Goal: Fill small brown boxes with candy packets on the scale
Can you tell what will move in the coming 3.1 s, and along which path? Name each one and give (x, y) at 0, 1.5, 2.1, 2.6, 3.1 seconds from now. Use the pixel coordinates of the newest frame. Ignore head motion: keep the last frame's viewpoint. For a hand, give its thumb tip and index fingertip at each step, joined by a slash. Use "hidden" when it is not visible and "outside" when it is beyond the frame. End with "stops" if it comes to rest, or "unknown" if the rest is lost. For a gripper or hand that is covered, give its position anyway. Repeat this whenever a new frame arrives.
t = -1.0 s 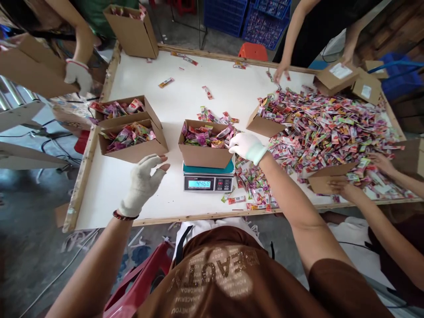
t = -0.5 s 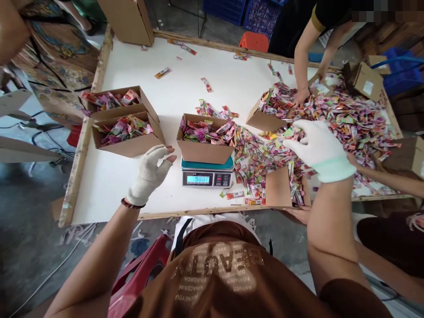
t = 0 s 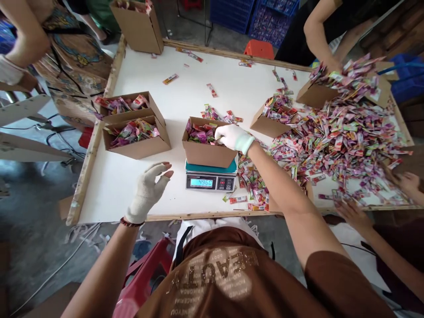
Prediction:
left hand: (171, 171)/(171, 169) (178, 165)/(177, 162) (179, 165)/(179, 162) (179, 167)/(179, 165) (175, 170)/(175, 167)
right hand: (215, 139)/(212, 141) (263, 133)/(261, 141) (227, 138)/(226, 140) (247, 128)/(243, 122) (258, 129)/(258, 133)

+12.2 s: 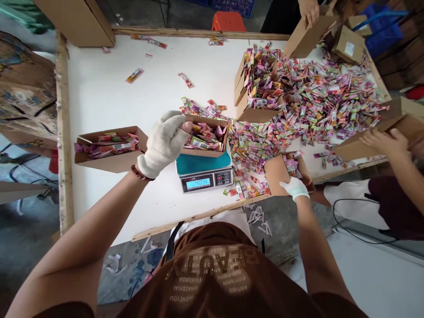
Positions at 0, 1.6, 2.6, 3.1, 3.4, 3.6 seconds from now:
small brown cardboard box: (111, 150) (111, 150) (111, 150) (109, 137) (106, 126) (101, 106)
small brown cardboard box: (204, 138) (118, 181) (112, 185) (111, 167) (104, 160) (92, 147)
small brown cardboard box: (288, 175) (195, 136) stops
left hand: (191, 125)/(192, 133) (142, 181)/(134, 181) unknown

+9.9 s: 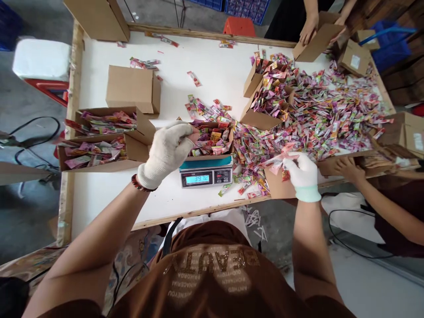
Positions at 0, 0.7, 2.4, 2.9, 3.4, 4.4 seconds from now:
small brown cardboard box: (207, 140) (207, 140) (105, 183) (103, 179) (97, 178) (97, 178)
handful of pink candy packets: (280, 159) (260, 145) hidden hidden hidden hidden
left hand: (197, 136)/(198, 138) (209, 141)/(211, 142) (107, 197)/(112, 197) (124, 178)/(118, 177) (200, 160)/(198, 146) (207, 149)/(214, 142)
right hand: (283, 157)/(285, 163) (257, 137)/(256, 140) (238, 148)/(241, 137) unknown

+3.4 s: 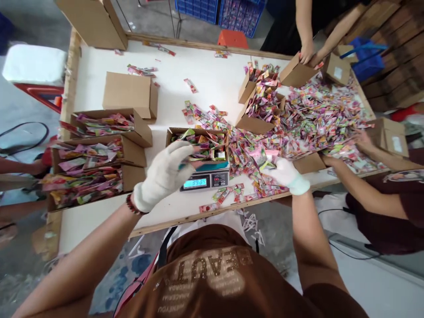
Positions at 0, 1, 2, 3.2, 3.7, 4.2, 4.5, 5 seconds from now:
small brown cardboard box: (199, 147) (199, 147) (199, 147) (178, 174) (133, 193) (85, 213) (80, 219) (80, 219)
small brown cardboard box: (257, 116) (257, 116) (257, 116) (254, 116) (256, 122) (204, 145) stops
handful of pink and green candy packets: hidden (250, 145) (223, 133) hidden hidden hidden hidden hidden
red candy packet: hidden hidden hidden hidden (133, 218) (133, 218) (131, 213) (158, 211)
left hand: (200, 161)/(198, 149) (207, 150)/(214, 145) (212, 209)/(212, 202) (170, 193)/(183, 191) unknown

